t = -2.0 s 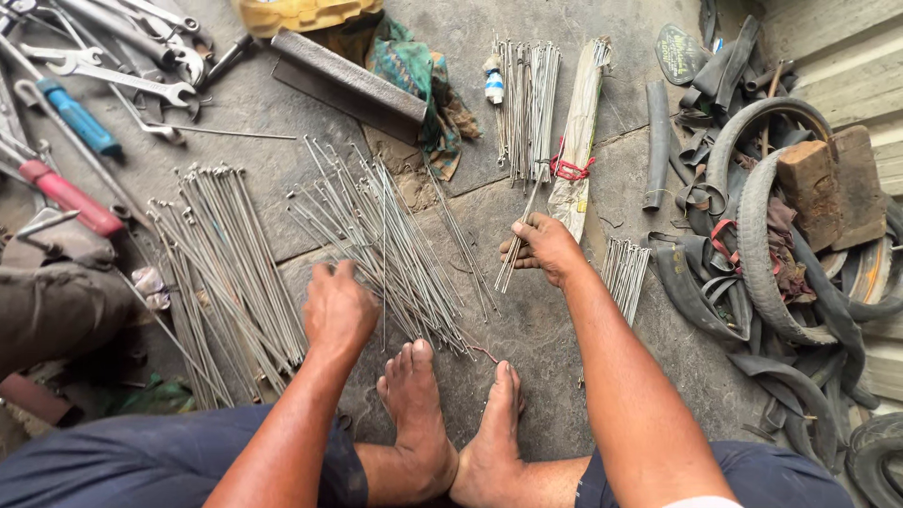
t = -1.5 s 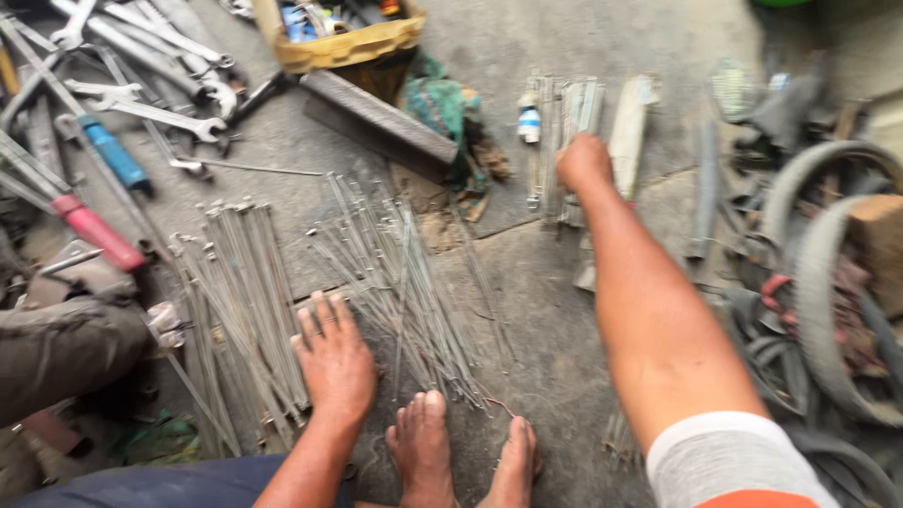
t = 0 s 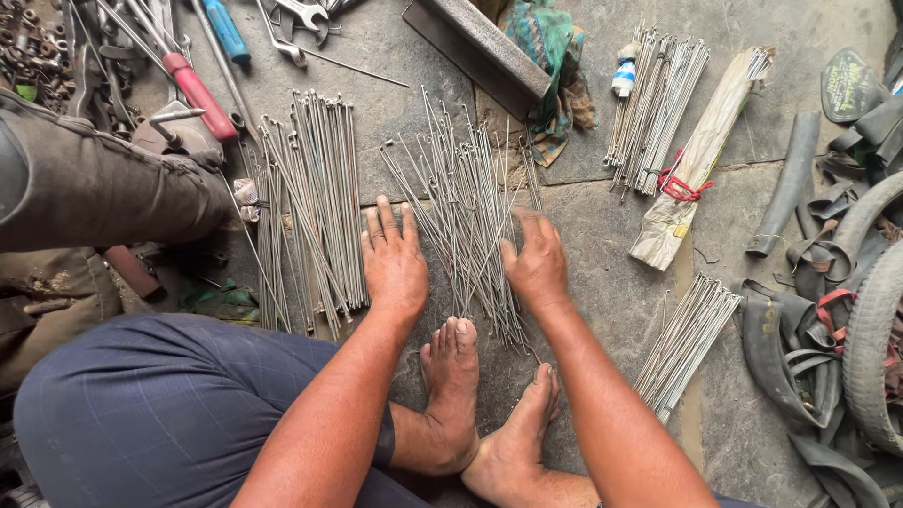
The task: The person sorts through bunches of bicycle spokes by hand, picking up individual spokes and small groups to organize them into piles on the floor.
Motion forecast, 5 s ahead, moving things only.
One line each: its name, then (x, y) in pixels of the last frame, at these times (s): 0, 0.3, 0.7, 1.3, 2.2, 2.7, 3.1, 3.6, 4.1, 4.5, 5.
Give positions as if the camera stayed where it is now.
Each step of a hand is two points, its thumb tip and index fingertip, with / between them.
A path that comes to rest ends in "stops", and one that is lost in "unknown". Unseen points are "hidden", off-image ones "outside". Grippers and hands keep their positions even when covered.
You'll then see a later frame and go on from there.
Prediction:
pair of steel spokes: hidden hidden hidden hidden (501, 252) (590, 269) (616, 322) (563, 427) (548, 464) hidden hidden
left hand: (410, 250)/(402, 203) (403, 252)/(403, 202) (410, 247)/(401, 200) (406, 249)/(399, 197) (407, 244)/(398, 196) (527, 273)/(511, 259) (551, 321)/(552, 337) (542, 382)/(552, 401) (548, 420)/(562, 413) (523, 385)/(527, 385) (430, 258)/(435, 249)
right hand: (505, 243)/(517, 212) (469, 244)/(481, 249) (499, 238)/(508, 240) (442, 217)/(449, 213) (528, 215)/(532, 197) (597, 258)/(596, 253) (634, 302)/(618, 296) (569, 491)/(564, 465) (558, 482)/(548, 451) (579, 389)/(582, 351) (531, 322)/(540, 318)

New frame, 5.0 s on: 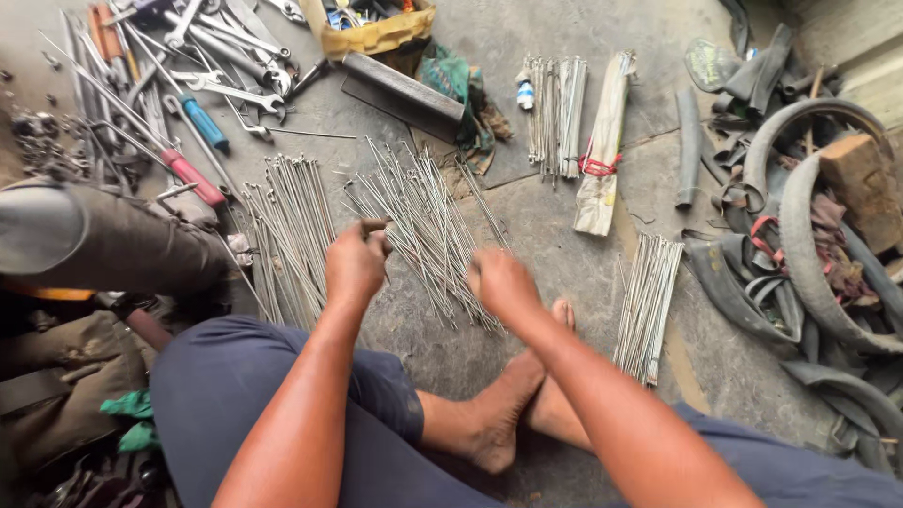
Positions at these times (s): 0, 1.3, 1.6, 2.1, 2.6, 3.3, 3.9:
loose pile of steel spokes: (423, 233) (423, 233) (423, 233) (423, 233) (406, 205) (426, 211) (422, 195)
pair of steel spokes: hidden hidden (198, 157) (254, 153) (279, 155) (302, 164) (309, 166)
left hand: (378, 231)/(382, 227) (238, 152)/(239, 149) (208, 160)/(222, 151) (264, 157)/(280, 157) (282, 158)/(301, 159) (308, 165)/(323, 167) (310, 166)/(325, 169)
right hand: (465, 265)/(473, 263) (472, 212)/(473, 209) (330, 273)/(315, 261) (353, 304)/(342, 295) (405, 262)/(395, 234) (464, 241)/(466, 217) (475, 242)/(484, 222)

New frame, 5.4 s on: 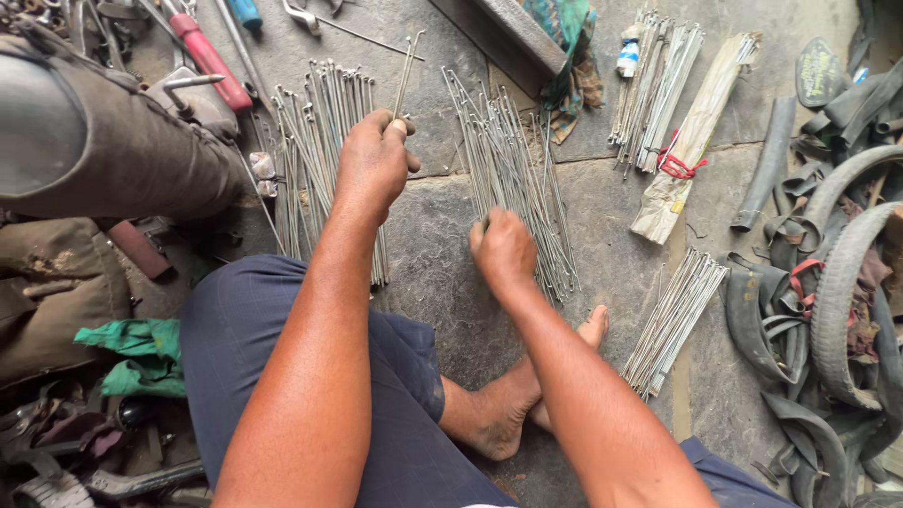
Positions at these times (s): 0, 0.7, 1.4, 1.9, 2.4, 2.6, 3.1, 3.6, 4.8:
bundle of straight steel spokes: hidden hidden hidden (467, 188) (470, 177) (483, 180) (585, 221) (527, 241) (615, 232)
left hand: (397, 126)/(410, 131) (395, 124)/(408, 128) (396, 122)/(409, 128) (394, 120)/(408, 128) (392, 122)/(407, 129) (392, 120)/(405, 126) (399, 124)/(412, 128) (405, 141)/(418, 143) (497, 217)/(486, 205)
right hand: (477, 224)/(491, 223) (478, 214)/(484, 192) (492, 194)/(498, 192) (465, 175)/(477, 176) (463, 171)/(482, 166) (478, 176)/(479, 167) (540, 226)/(527, 222) (509, 246)/(496, 243) (600, 200)/(604, 211)

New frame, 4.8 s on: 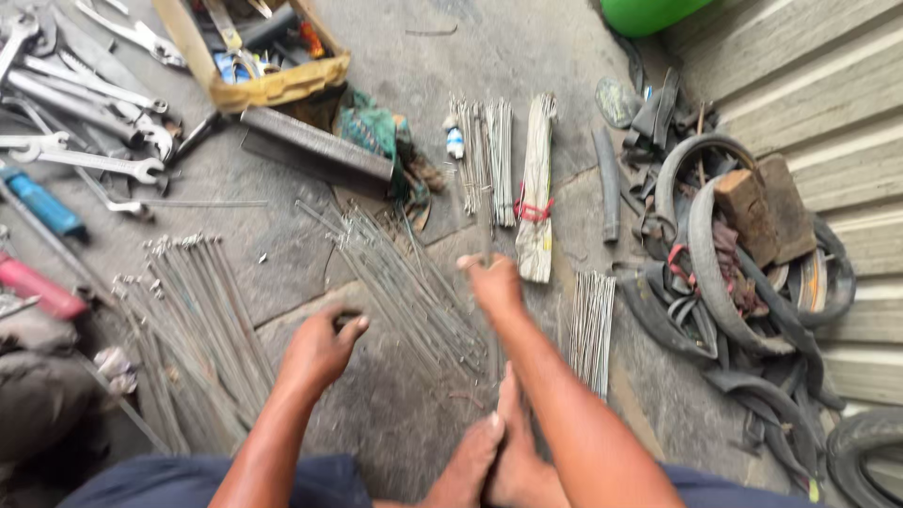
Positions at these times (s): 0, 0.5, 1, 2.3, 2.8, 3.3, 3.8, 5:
bundle of straight steel spokes: (488, 282) (477, 212) (413, 347) (409, 387) (408, 381) (476, 374) (482, 367) (502, 316)
left hand: (364, 321)/(355, 311) (352, 315)/(349, 317) (407, 363)/(402, 329) (377, 315)/(369, 280) (347, 293)/(343, 289) (260, 275)/(251, 273) (282, 275)/(291, 268) (380, 323)/(374, 316)
right hand: (462, 261)/(472, 267) (461, 183)/(458, 197) (376, 376)/(366, 350) (416, 376)/(397, 394) (416, 385)/(398, 402) (465, 367)/(441, 388) (450, 399)/(443, 382) (476, 323)/(474, 317)

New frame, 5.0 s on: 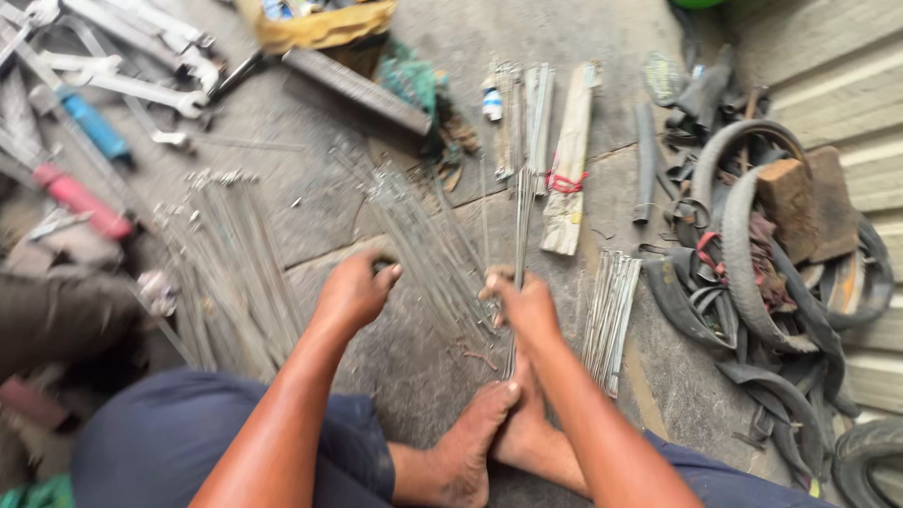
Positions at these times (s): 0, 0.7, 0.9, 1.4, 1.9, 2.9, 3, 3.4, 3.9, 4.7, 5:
bundle of straight steel spokes: (518, 275) (565, 144) (566, 140) (423, 288) (448, 309) (407, 324) (410, 324) (433, 306) (375, 251) (342, 234) (287, 221)
single steel spoke: hidden hidden hidden hidden hidden hidden hidden hidden hidden (464, 355) (498, 317)
left hand: (400, 269)/(394, 264) (372, 281)/(372, 279) (374, 279)/(374, 277) (415, 244)/(421, 227) (435, 325)/(432, 310) (396, 249)/(408, 255) (399, 248)/(412, 255) (440, 290)/(449, 294) (378, 236)/(384, 245) (340, 224)/(352, 229) (299, 213)/(310, 216)
right hand: (491, 280)/(490, 274) (550, 147)/(551, 151) (553, 145)/(568, 143) (424, 303)/(407, 312) (417, 331)/(410, 317) (433, 406)/(407, 411) (431, 409)/(409, 415) (438, 386)/(423, 391) (463, 436)/(457, 463) (506, 391)/(504, 396) (631, 358)/(627, 360)

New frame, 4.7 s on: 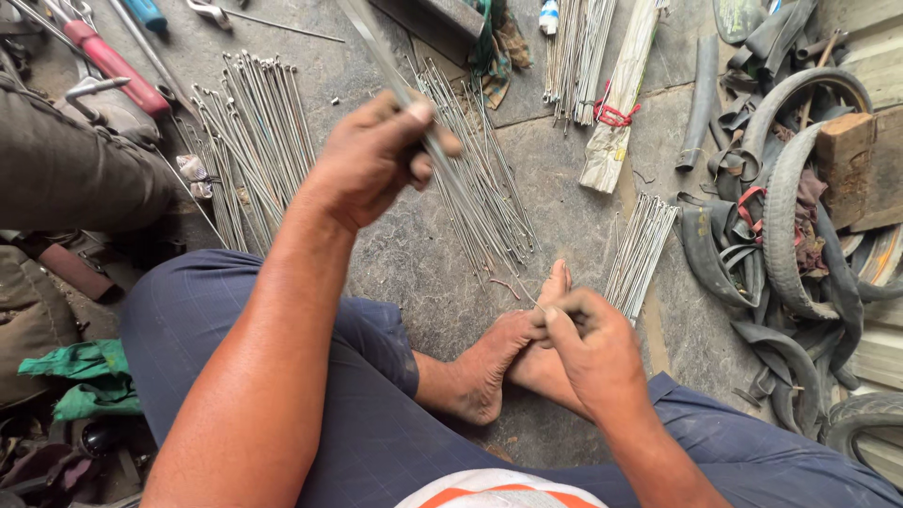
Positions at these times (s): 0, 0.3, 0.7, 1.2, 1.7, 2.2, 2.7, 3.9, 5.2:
bundle of straight steel spokes: (416, 116) (351, 98) (542, 201) (521, 217) (518, 214) (523, 224) (541, 188) (492, 196) (492, 201)
single steel spoke: (511, 272) (549, 243) (641, 207) (590, 189) hidden hidden hidden hidden hidden
left hand: (417, 104)/(427, 114) (367, 91)/(375, 97) (537, 218)/(527, 216) (527, 217)/(543, 231) (527, 210)/(537, 222) (532, 223)/(540, 237) (523, 213)/(520, 219) (461, 202)/(476, 193) (498, 199)/(512, 211)
right hand: (549, 313)/(545, 318) (686, 301)/(680, 303) (731, 184)/(720, 183) (643, 124)/(631, 131) (610, 131)/(607, 102) (600, 131)/(608, 98) (588, 158)/(574, 127) (484, 193)/(472, 192) (504, 290)/(466, 294)

